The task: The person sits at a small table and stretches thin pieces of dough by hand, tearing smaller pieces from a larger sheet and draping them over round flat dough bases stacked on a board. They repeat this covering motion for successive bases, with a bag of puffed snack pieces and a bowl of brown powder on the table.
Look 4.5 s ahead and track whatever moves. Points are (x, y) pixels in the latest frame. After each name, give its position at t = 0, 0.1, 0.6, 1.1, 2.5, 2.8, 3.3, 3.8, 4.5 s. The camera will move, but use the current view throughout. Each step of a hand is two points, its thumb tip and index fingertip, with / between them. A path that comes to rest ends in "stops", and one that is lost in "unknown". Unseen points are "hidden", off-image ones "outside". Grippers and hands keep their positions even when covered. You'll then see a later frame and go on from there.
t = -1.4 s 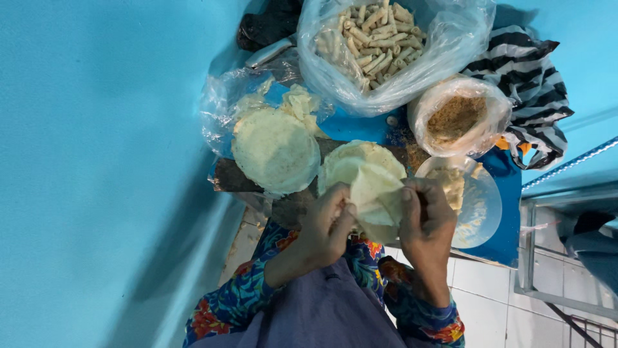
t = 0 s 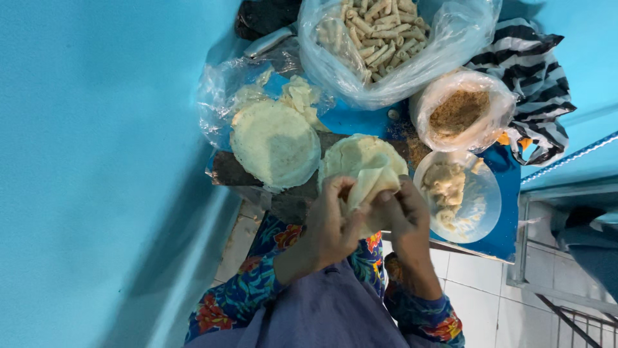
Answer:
thin round dough sheet: (377, 193) (372, 190) (439, 196) (358, 173) (369, 176) hidden hidden hidden hidden
thin round dough sheet: (366, 189) (362, 188) (229, 183) (261, 183) (328, 171) (367, 190) (367, 167) (364, 171) (359, 188)
left hand: (367, 206)/(351, 180) (370, 206)/(354, 178) (215, 170)/(220, 175) (253, 166)/(253, 164) (339, 176)/(332, 162) (364, 172)/(366, 158) (336, 193)/(346, 182) (328, 195)/(335, 182) (255, 128)/(242, 109)
right hand: (386, 191)/(379, 188) (378, 189)/(373, 190) (467, 172)/(459, 160) (386, 163)/(385, 159) (382, 195)/(391, 157) (389, 178)/(390, 167) (392, 193)/(385, 183) (383, 212)/(374, 193) (356, 201)/(347, 172)

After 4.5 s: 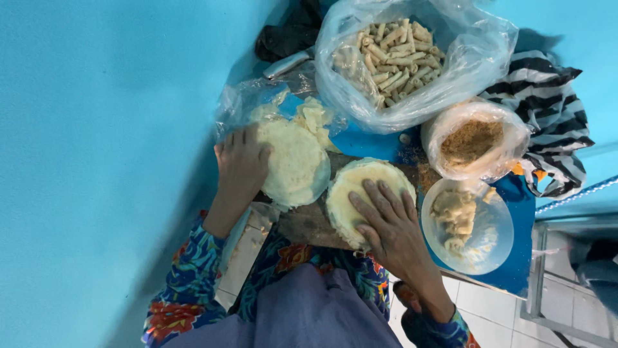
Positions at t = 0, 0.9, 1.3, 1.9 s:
stack of round dough sheets: (288, 161) (331, 168) (380, 168) (332, 176)
left hand: (267, 146)/(256, 128) (327, 143)/(328, 134) (336, 184)/(346, 168) (350, 204)/(350, 180)
right hand: (363, 226)/(355, 195) (359, 153)/(356, 136) (414, 146)/(410, 136) (369, 200)/(373, 185)

